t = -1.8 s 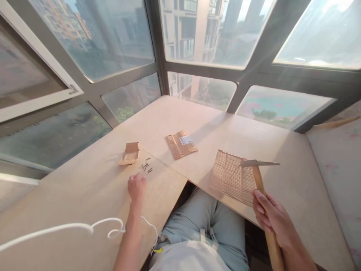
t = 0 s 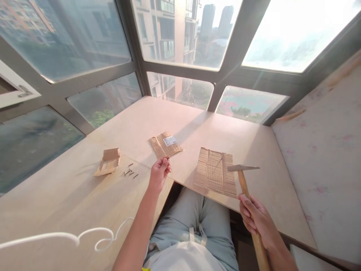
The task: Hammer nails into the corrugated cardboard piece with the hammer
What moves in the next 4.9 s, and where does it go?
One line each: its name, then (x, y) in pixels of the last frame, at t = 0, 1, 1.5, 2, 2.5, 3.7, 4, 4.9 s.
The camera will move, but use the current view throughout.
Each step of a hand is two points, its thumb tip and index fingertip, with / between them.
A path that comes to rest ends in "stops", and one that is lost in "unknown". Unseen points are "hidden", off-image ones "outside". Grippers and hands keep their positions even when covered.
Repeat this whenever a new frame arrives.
wooden-handled hammer: (248, 199) (264, 208) (262, 206) (261, 203) (261, 204) (257, 191) (244, 179) (240, 177)
dark metal nail: (168, 159) (219, 150) (221, 154) stops
left hand: (168, 159)/(169, 159) (224, 156)/(218, 152) (219, 156)/(219, 153) (218, 157)/(220, 155) (217, 157)/(220, 154) (217, 158)/(220, 157) (217, 158)/(221, 156) (217, 158)/(221, 153)
right hand: (241, 195)/(242, 204) (257, 201)/(257, 210) (253, 198)/(253, 204) (253, 196)/(252, 202) (253, 197)/(252, 203) (249, 185)/(249, 191) (236, 175)/(238, 180) (232, 173)/(234, 177)

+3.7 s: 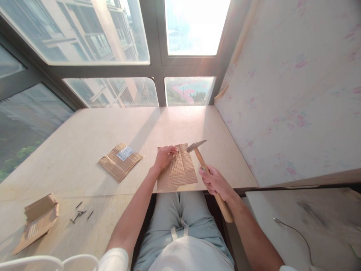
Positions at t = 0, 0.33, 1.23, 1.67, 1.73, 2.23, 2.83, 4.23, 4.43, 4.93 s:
wooden-handled hammer: (206, 172) (196, 166) (193, 164) (193, 165) (193, 165) (194, 166) (194, 165) (182, 190) (180, 195) (177, 196)
dark metal nail: (90, 215) (90, 215) (90, 215) (90, 215) (90, 215) (90, 215) (90, 215) (90, 215) (90, 215) (81, 223)
left hand: (175, 153)/(177, 151) (174, 153)/(177, 151) (175, 153)/(176, 147) (176, 154)/(176, 147) (175, 154)/(176, 147) (176, 153)/(176, 147) (176, 154)/(176, 146) (84, 229)/(80, 223) (89, 222)/(90, 219) (81, 222)/(85, 218)
right hand: (198, 170)/(202, 174) (188, 165)/(192, 168) (186, 164)/(189, 167) (187, 164)/(189, 167) (187, 165)/(190, 168) (187, 165)/(190, 168) (188, 164)/(191, 167) (175, 197)/(184, 198) (172, 202)/(182, 201) (168, 203)/(179, 204)

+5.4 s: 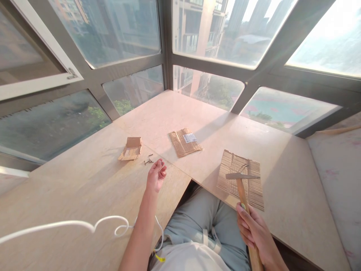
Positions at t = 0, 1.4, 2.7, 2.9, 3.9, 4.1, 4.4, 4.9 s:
wooden-handled hammer: (245, 207) (288, 226) (289, 225) (290, 226) (288, 228) stops
dark metal nail: (162, 164) (235, 154) (239, 160) (240, 160) stops
left hand: (162, 161)/(161, 161) (242, 157)/(239, 153) (240, 160)/(245, 159) (242, 160)/(245, 159) (242, 161)/(246, 160) (241, 161)/(244, 160) stops
right hand: (237, 205)/(239, 212) (278, 217)/(274, 222) (280, 214)/(278, 221) (279, 216)/(277, 221) (277, 217)/(275, 223) stops

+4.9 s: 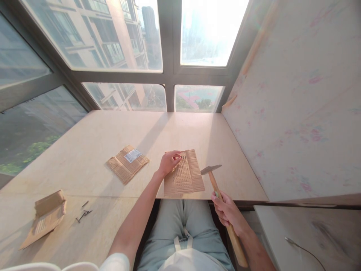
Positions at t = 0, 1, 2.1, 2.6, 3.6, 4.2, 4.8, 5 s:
wooden-handled hammer: (220, 199) (221, 194) (199, 171) (200, 171) (208, 178) (207, 188) (198, 198) (197, 198)
left hand: (181, 158)/(181, 154) (181, 159)/(183, 155) (181, 160)/(182, 155) (181, 160)/(182, 156) (176, 161)/(176, 152) (84, 225)/(76, 222) (70, 229)/(66, 223) (69, 230)/(62, 224)
right hand: (211, 195)/(214, 198) (211, 190)/(215, 194) (191, 168)/(196, 173) (192, 169)/(196, 174) (200, 174)/(205, 180) (201, 190)/(206, 197) (192, 203)/(198, 206) (190, 204)/(197, 207)

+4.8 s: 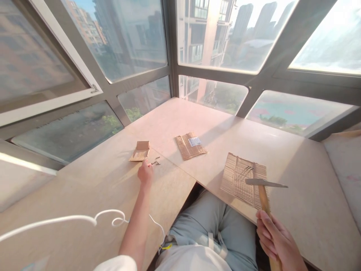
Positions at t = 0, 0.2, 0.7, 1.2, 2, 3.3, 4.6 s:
wooden-handled hammer: (267, 212) (266, 212) (260, 208) (278, 219) (301, 222) (292, 210) (273, 189)
dark metal nail: hidden hidden (151, 163) (194, 155) (241, 160) (241, 163) (241, 164)
left hand: (149, 165)/(147, 160) (148, 166)/(145, 160) (156, 164)/(151, 161) (202, 157)/(196, 152) (245, 162)/(247, 157) stops
right hand: (260, 211)/(259, 220) (257, 211)/(258, 220) (253, 207)/(254, 215) (272, 211)/(269, 224) (292, 210)/(290, 224) (285, 200)/(284, 214) (264, 179)/(263, 188)

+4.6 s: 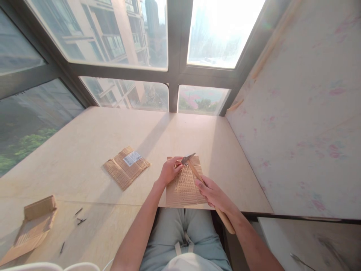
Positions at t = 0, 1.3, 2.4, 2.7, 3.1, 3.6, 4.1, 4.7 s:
wooden-handled hammer: (204, 184) (202, 184) (205, 185) (212, 190) (220, 198) (216, 203) (209, 212) (200, 214)
left hand: (182, 166)/(184, 159) (182, 166)/(184, 160) (182, 166)/(183, 160) (179, 165)/(180, 158) (132, 183)/(129, 178) (77, 235)/(68, 231) (66, 244)/(64, 236) (67, 229)/(58, 229)
right hand: (195, 180)/(198, 186) (193, 179)/(198, 186) (197, 181)/(200, 187) (203, 186)/(207, 192) (210, 194)/(216, 201) (210, 207)/(217, 214) (200, 220)/(211, 227) (192, 224)/(204, 229)

